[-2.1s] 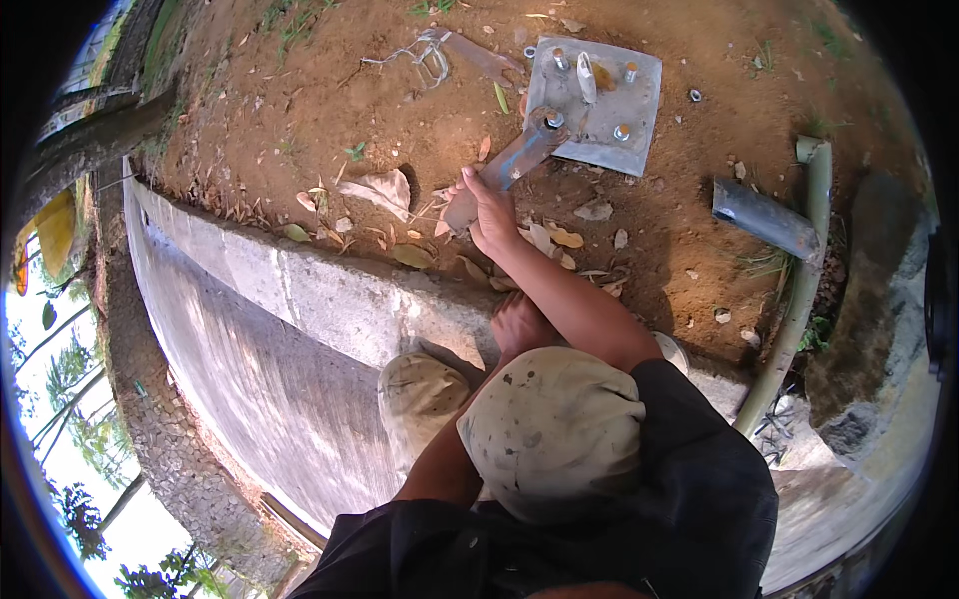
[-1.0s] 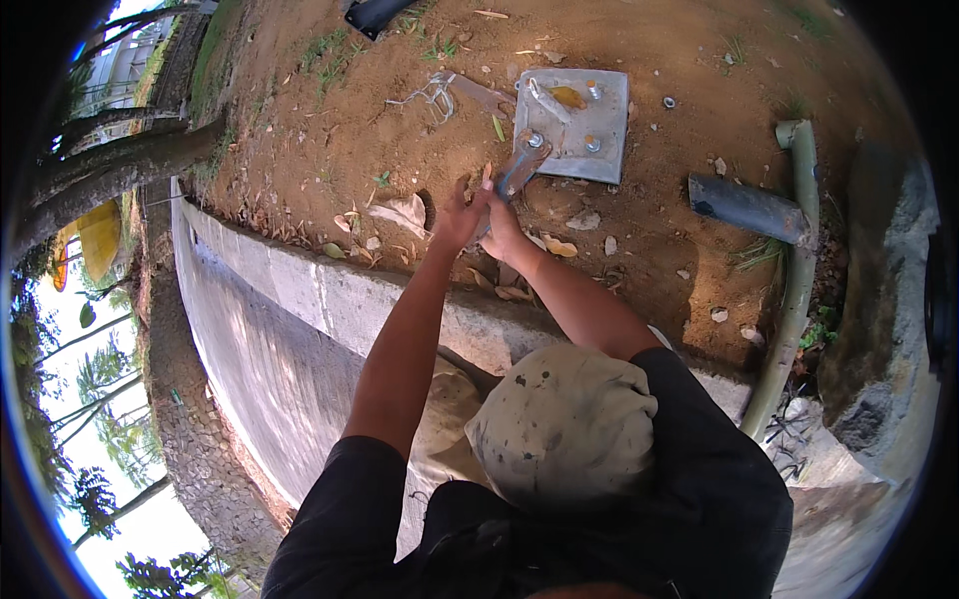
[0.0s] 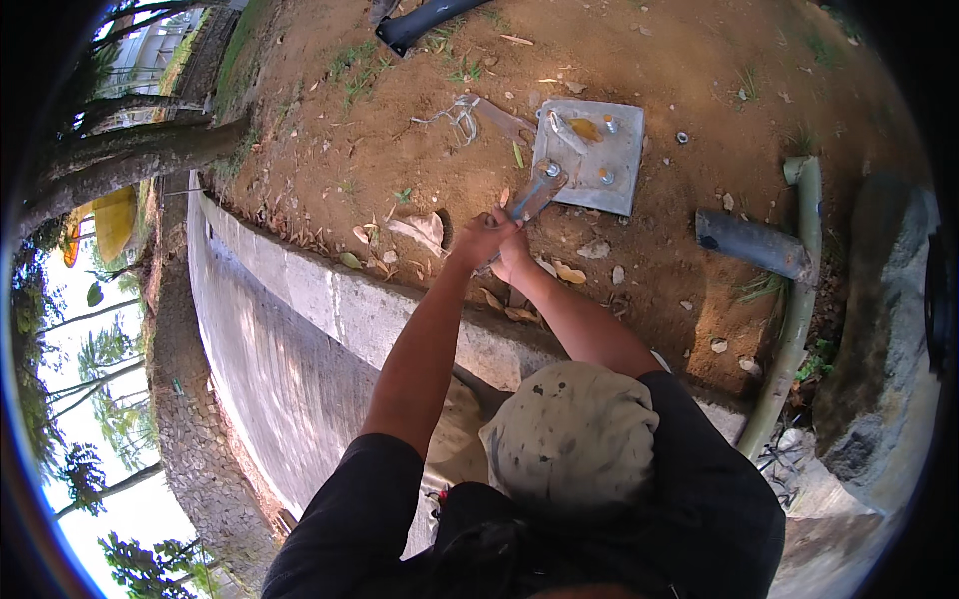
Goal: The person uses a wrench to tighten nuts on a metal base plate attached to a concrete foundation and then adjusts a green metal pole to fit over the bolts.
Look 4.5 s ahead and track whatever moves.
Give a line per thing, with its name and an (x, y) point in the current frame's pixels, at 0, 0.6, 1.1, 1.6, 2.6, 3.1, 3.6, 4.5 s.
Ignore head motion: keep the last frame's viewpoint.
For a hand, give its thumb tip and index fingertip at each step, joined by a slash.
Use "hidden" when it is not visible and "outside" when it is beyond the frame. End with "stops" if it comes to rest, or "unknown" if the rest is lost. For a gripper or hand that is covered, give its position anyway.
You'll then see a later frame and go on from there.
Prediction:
large rusty wrench with blue paint: (524, 207) (530, 213) (535, 217) (558, 198) (550, 221) (555, 227) (566, 230) (556, 241)
left hand: (520, 223)/(494, 225) (531, 233)/(500, 228) (535, 232)/(518, 230) (554, 218)/(538, 220) (553, 238)/(521, 257) (366, 295)/(349, 309) (381, 301)/(371, 322) (383, 297)/(371, 319)
right hand: (497, 203)/(491, 213) (503, 220)/(496, 224) (514, 225)/(503, 228) (525, 212)/(521, 220) (525, 244)/(525, 253) (545, 242)/(547, 251) (549, 247)/(560, 256) (537, 268)/(554, 267)

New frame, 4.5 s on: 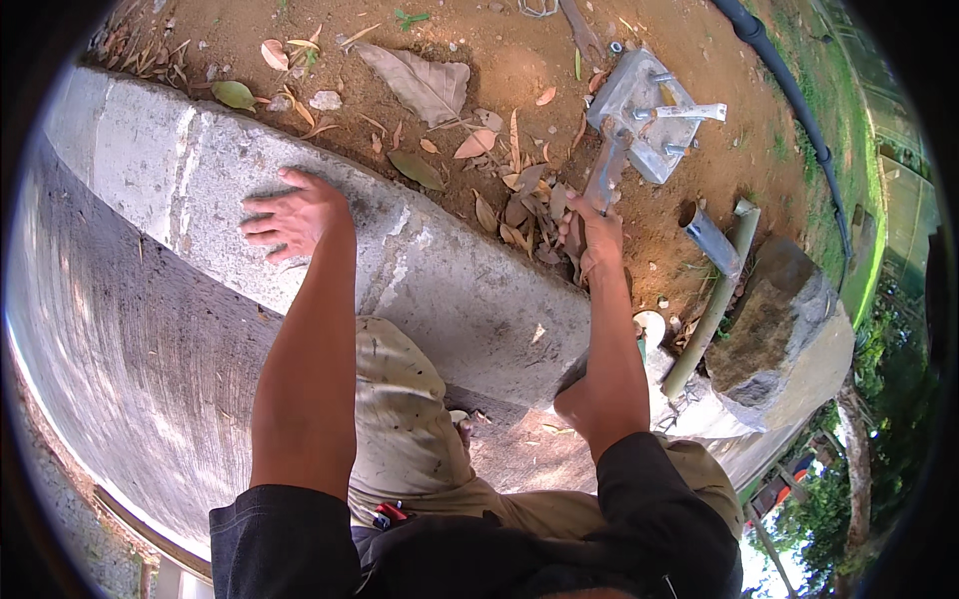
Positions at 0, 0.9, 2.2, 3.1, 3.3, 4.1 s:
large rusty wrench with blue paint: (604, 177) (573, 102) (586, 110) (557, 107) (576, 138) (604, 151)
left hand: (283, 169)/(243, 207) (280, 169)/(239, 208) (275, 169)/(236, 205) (545, 93)/(500, 92) (570, 148)/(516, 156) (268, 129)/(233, 125)
right hand: (569, 194)/(577, 198) (559, 74)/(552, 82) (569, 91)/(553, 96) (545, 92)/(530, 87) (554, 146)/(544, 151) (580, 157)/(579, 175)

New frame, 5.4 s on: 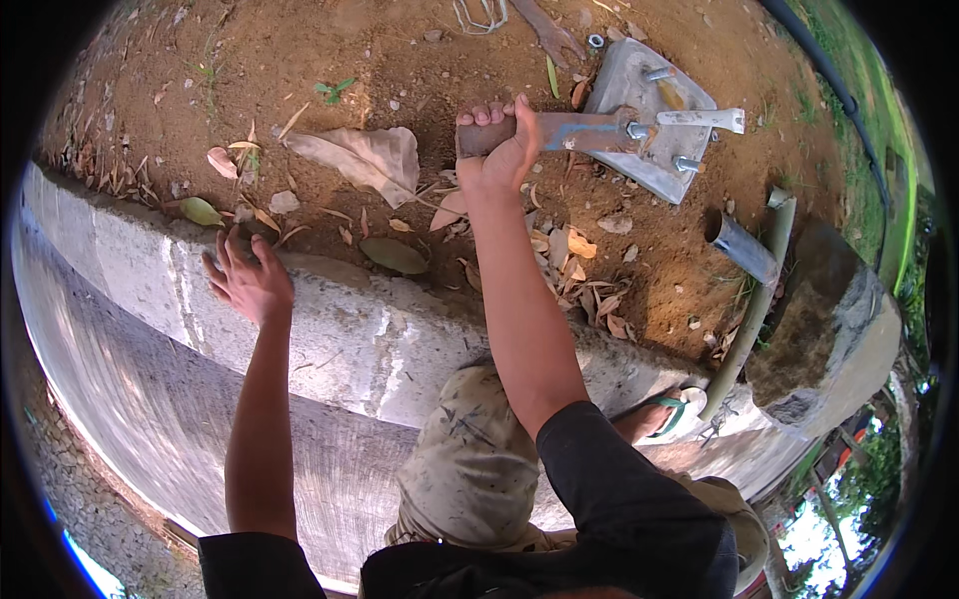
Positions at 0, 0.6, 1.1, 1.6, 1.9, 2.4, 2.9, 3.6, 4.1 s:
large rusty wrench with blue paint: (551, 132) (554, 130) (548, 135) (520, 121) (535, 150) (613, 199) stops
left hand: (256, 235)/(233, 224) (254, 235)/(231, 224) (244, 234)/(220, 228) (506, 91)/(449, 111) (498, 150)/(459, 167) (516, 203)/(480, 192) (256, 228)/(245, 197) (255, 238)/(247, 209) (266, 230)/(252, 203)
right hand: (527, 95)/(513, 111) (524, 94)/(509, 110) (510, 105)/(497, 125) (491, 99)/(465, 86) (514, 163)/(496, 160) (583, 224)/(588, 246) (586, 229)/(591, 261) (581, 233)/(576, 252) (595, 226)/(582, 251)

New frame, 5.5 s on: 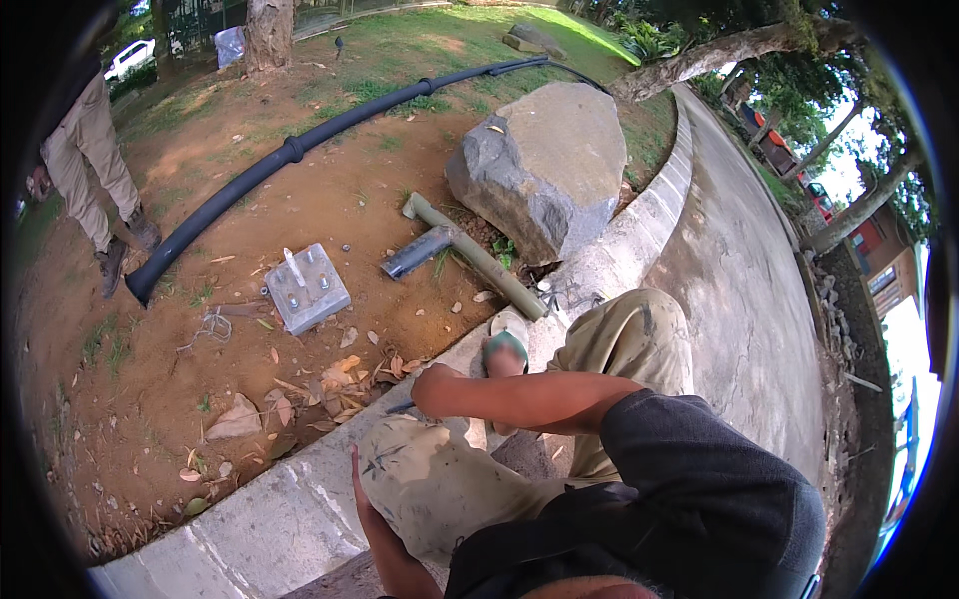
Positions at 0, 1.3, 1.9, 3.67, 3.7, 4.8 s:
large rusty wrench with blue paint: (402, 407) (388, 405) (374, 404) (308, 337) (308, 337) (312, 331)
left hand: (357, 446)/(386, 439) (256, 506)/(239, 525) (260, 507)/(243, 525) (289, 372)/(282, 376) (288, 368)/(282, 373) (301, 334)/(292, 357)
right hand: (440, 406)/(437, 401) (440, 385)/(436, 384) (414, 372)/(414, 370) (296, 329)/(289, 335) (296, 329)/(290, 335) (289, 342)/(293, 346)

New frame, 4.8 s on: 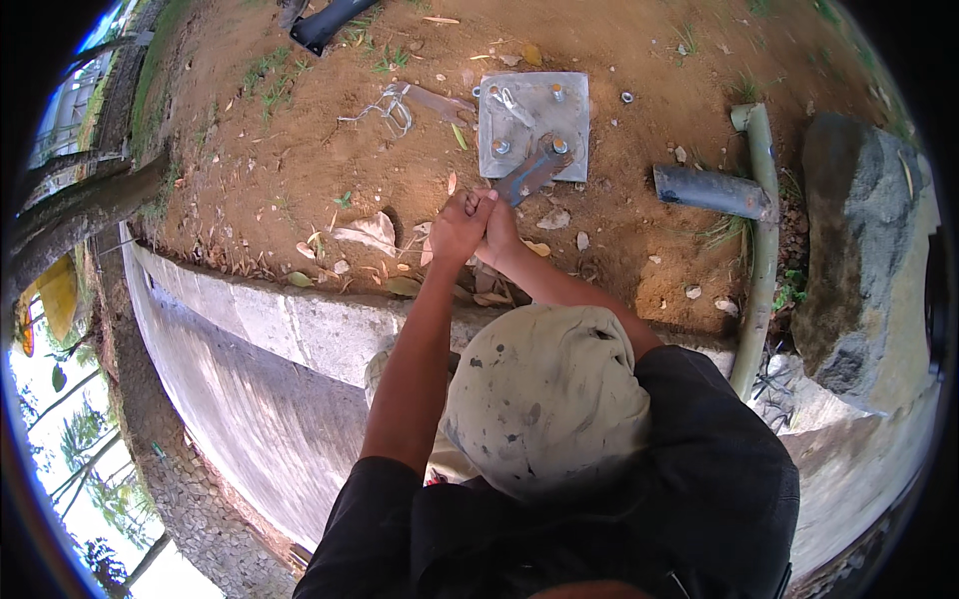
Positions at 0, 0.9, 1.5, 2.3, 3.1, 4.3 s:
large rusty wrench with blue paint: (517, 184) (524, 196) (489, 228) (360, 217) stops
brown rusty wrench with string: (435, 102) (435, 102) (435, 102) (435, 102) (449, 135) (475, 167)
left hand: (493, 196)/(470, 209) (481, 229)/(485, 227) (444, 254)/(454, 253) (429, 142)/(420, 143) (430, 150)/(435, 134) (466, 166)/(468, 162)
right hand: (476, 188)/(477, 199) (511, 193)/(502, 198) (494, 217)/(492, 228) (601, 174)/(607, 149) (599, 184)/(604, 156) (599, 185)/(601, 152)

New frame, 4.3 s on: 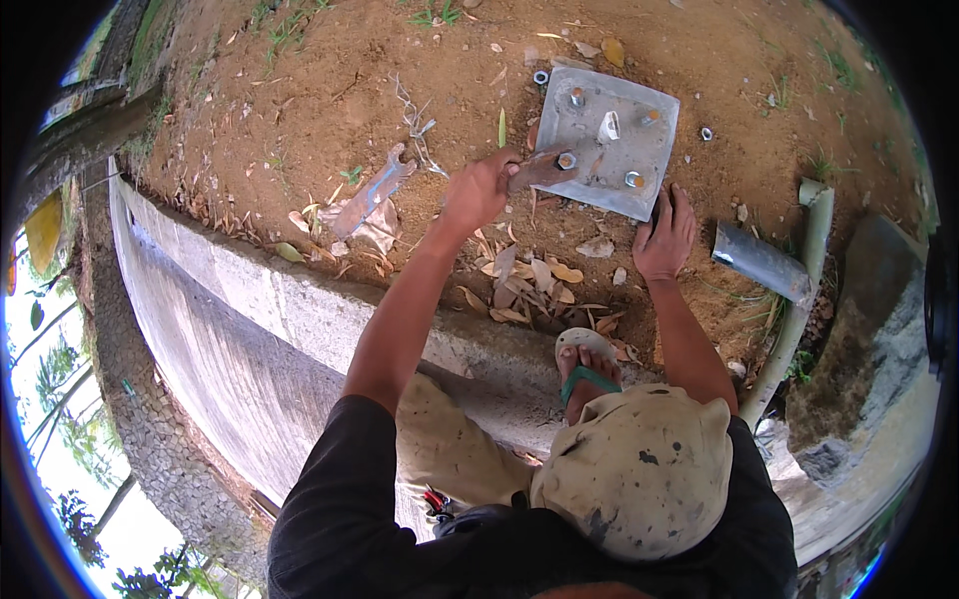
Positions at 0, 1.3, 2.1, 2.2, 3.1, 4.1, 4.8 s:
brown rusty wrench with string: (527, 174) (524, 166) (505, 177) (527, 175) (519, 175) (535, 180) (518, 186)
left hand: (513, 165)/(514, 160) (483, 198)/(472, 178) (484, 190)/(451, 149) (503, 182)/(460, 138) (492, 167)/(474, 174) (322, 292)/(310, 307) (321, 291)/(307, 306)
right hand: (652, 218)/(664, 186) (435, 201)/(452, 172) (503, 201)/(485, 204) (514, 169)/(490, 172) (480, 158)/(468, 169) (504, 155)/(502, 190) (513, 203)/(498, 196)

